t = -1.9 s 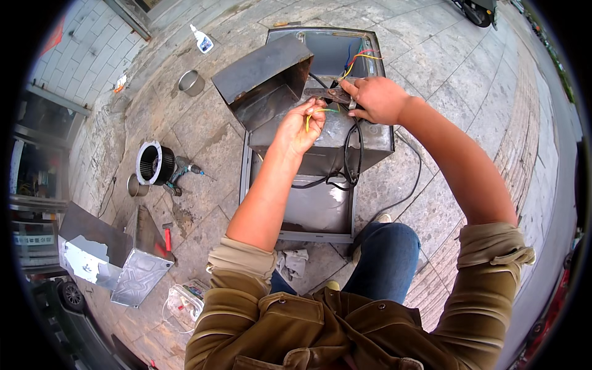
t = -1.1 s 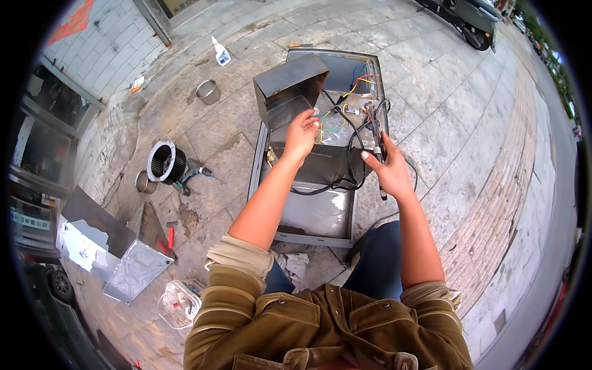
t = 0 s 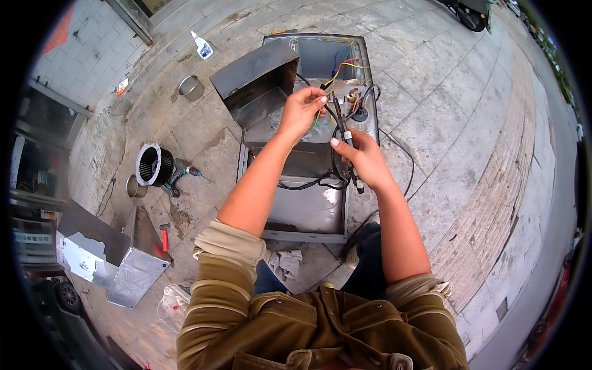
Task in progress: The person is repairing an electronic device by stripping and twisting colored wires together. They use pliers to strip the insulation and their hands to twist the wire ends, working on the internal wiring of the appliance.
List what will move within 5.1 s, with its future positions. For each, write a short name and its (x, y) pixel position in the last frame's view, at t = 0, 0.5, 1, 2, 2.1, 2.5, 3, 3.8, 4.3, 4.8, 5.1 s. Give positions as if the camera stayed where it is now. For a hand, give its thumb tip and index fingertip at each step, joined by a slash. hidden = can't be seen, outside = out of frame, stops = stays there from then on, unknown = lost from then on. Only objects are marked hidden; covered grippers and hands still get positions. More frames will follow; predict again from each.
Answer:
dark wire-stripping pliers: (346, 136) (339, 133) (338, 134) (381, 119) (419, 130) (385, 133) (343, 139) (335, 139) stops
black cable with yellow-green and blue leads: (327, 106) (315, 112) (314, 112) (322, 111) (326, 111) (323, 106) (323, 109) (314, 112) (312, 112) (313, 113) (321, 112)
left hand: (327, 99)/(327, 97) (325, 104)/(320, 93) (325, 104)/(321, 94) (325, 104)/(323, 93) (328, 102)/(325, 89) (304, 105)/(307, 99) (320, 101)/(320, 98) (321, 110)/(317, 102) stops
right hand: (332, 143)/(341, 140) (327, 137)/(334, 148) (324, 141)/(331, 144) (365, 122)/(375, 117) (428, 118)/(418, 125) (376, 131)/(374, 131) (334, 141)/(334, 148) (328, 138)/(330, 147) (324, 143)/(328, 147) (318, 148)/(323, 145) (317, 150)/(325, 139)

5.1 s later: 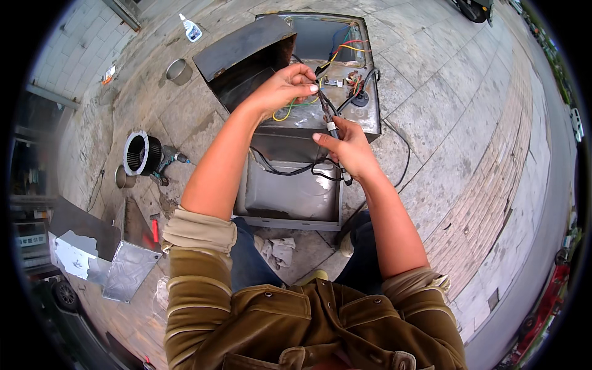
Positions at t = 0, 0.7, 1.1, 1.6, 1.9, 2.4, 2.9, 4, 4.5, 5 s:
dark wire-stripping pliers: (330, 125) (333, 126) (335, 125) (335, 121) (412, 116) (415, 138) (425, 130) (409, 128) (387, 126) (391, 126)
short colored wire bundle with white connectors: (354, 81) (354, 81) (354, 81) (354, 81) (354, 81) (354, 81) (354, 81) (352, 98) (363, 135) (368, 132)
black cable with yellow-green and blue leads: (319, 95) (328, 94) (331, 92) (329, 89) (331, 96) (336, 101) (336, 101) (336, 101) (336, 101) (321, 116)
left hand: (317, 91)/(313, 82) (325, 93)/(321, 82) (325, 94)/(323, 83) (327, 93)/(327, 84) (323, 90)/(320, 80) (351, 114)/(353, 92) (439, 97)/(427, 100) (343, 120)/(339, 111) (349, 153)/(349, 139) (324, 86)/(322, 74)
right hand: (314, 136)/(322, 124) (316, 137)/(326, 121) (323, 145)/(346, 126) (322, 137)/(339, 119) (399, 111)/(404, 105) (417, 123)/(410, 129) (403, 138)/(436, 121) (397, 130)/(398, 117) (367, 136)/(372, 118) (372, 138)/(377, 115)

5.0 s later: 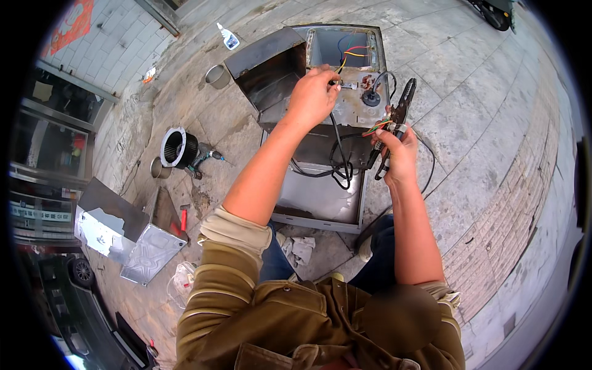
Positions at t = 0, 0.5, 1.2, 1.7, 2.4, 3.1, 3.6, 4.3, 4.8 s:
dark wire-stripping pliers: (397, 121) (395, 119) (393, 121) (396, 119) (396, 121) (393, 121) (380, 123) (378, 124) (363, 122)
short colored wire bundle with white connectors: (376, 128) (373, 124) (367, 126) (364, 128) (363, 131) (360, 136) (349, 139) (351, 136) (336, 136)
black cable with yellow-green and blue leads: (331, 111) (324, 101) stops
left hand: (337, 86)/(336, 77) (325, 101)/(318, 81) (359, 130)/(354, 132) (350, 130)/(352, 131) (344, 127)/(349, 130) (341, 145)/(346, 141) (330, 144)/(336, 142) (307, 155)/(313, 153) (289, 169)/(293, 166)
right hand: (378, 131)/(384, 112) (378, 131)/(381, 110) (374, 132)/(378, 106) (375, 132)/(377, 104) (376, 131)/(379, 106) (372, 134)/(377, 108) (360, 138)/(366, 112) (359, 136)/(366, 111) (344, 136)/(349, 111)

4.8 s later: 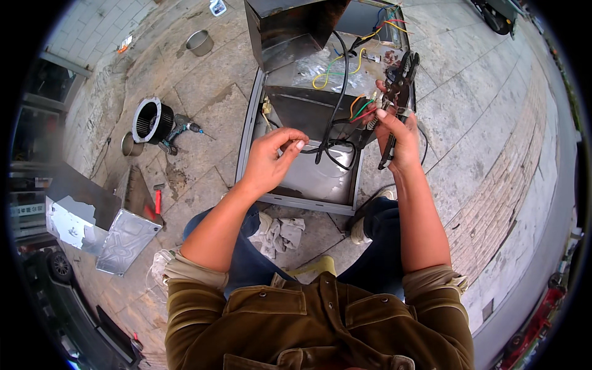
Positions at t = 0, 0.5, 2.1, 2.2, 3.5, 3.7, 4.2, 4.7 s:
dark wire-stripping pliers: (398, 98) (410, 99) (363, 105) (363, 105) (372, 111) (385, 107) stops
short colored wire bundle with white connectors: (363, 109) (375, 103) (334, 112) (334, 112) (337, 122) (346, 118) (352, 116) (351, 116)
left hand: (301, 144)/(304, 141) (304, 157)/(308, 153) (298, 107)/(307, 110) (298, 107)/(307, 110) (304, 106)/(312, 112) (315, 110)/(322, 118) (319, 115)/(327, 121) (312, 109)/(321, 115)
right hand: (379, 110)/(379, 84) (397, 107)/(394, 84) (345, 130)/(343, 95) (346, 130)/(343, 95) (351, 135)/(354, 103) (363, 122)/(364, 99) (371, 119)/(369, 100) (371, 120)/(368, 101)

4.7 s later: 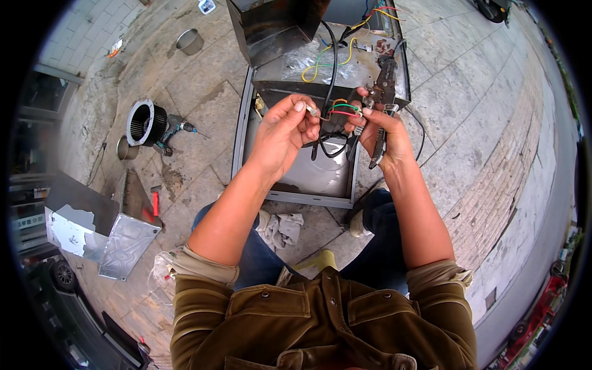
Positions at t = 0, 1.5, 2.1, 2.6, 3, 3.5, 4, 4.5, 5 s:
dark wire-stripping pliers: (381, 98) (389, 101) (363, 144) (337, 149) (336, 148) (364, 124) (384, 105) (401, 117) (375, 136)
short colored wire bundle with white connectors: (343, 108) (347, 101) (338, 107) (353, 119) (356, 119) (351, 100) (366, 87) (367, 101) (320, 140)
left hand: (301, 102)/(311, 108) (300, 103)/(309, 106) (297, 101)/(303, 105) (322, 117)/(321, 121) (320, 118)/(319, 121) (253, 111)/(253, 112) (323, 118)/(331, 102) (349, 101)/(352, 99) (333, 108)/(337, 109)
right hand: (365, 111)/(361, 91) (371, 110)/(369, 88) (359, 173)/(346, 140) (328, 165)/(322, 149) (322, 167)/(326, 145) (342, 141)/(342, 126) (362, 116)/(361, 99) (375, 131)/(373, 106) (364, 158)/(355, 134)

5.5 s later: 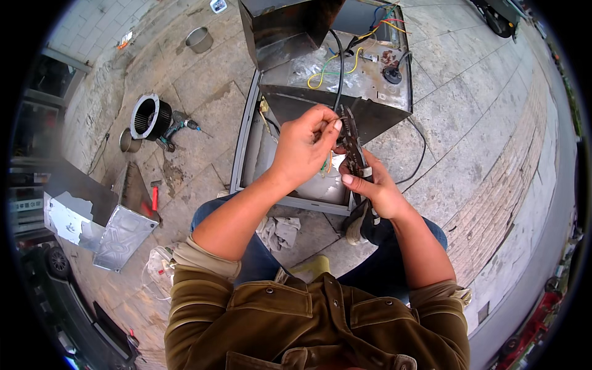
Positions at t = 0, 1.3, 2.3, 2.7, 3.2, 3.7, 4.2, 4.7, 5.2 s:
dark wire-stripping pliers: (354, 157) (443, 143) (394, 80) (436, 75) stops
short colored wire bundle with white connectors: (327, 159) (319, 145) (324, 138) (335, 131) (355, 87) (346, 90) (326, 82) (327, 76) (327, 74)
black cable with yellow-green and blue leads: (342, 68) (342, 68) (342, 68) (342, 68) (342, 68) (324, 64) (321, 59) (327, 56) (332, 56)
left hand: (339, 123)/(337, 128) (327, 113)/(328, 119) (309, 111)/(316, 107) (315, 99)/(317, 93) (345, 75)/(335, 65) (322, 70)/(326, 56) (327, 63)/(328, 62) (329, 59)/(330, 56) (330, 58)/(343, 52)
right hand: (340, 179)/(338, 154) (449, 126)/(437, 128) (375, 85)/(390, 66) (322, 107)/(317, 106) (368, 66)/(364, 67) (351, 69)/(348, 68) (340, 69)/(340, 64) (337, 64)/(340, 59) (338, 65)/(340, 63)

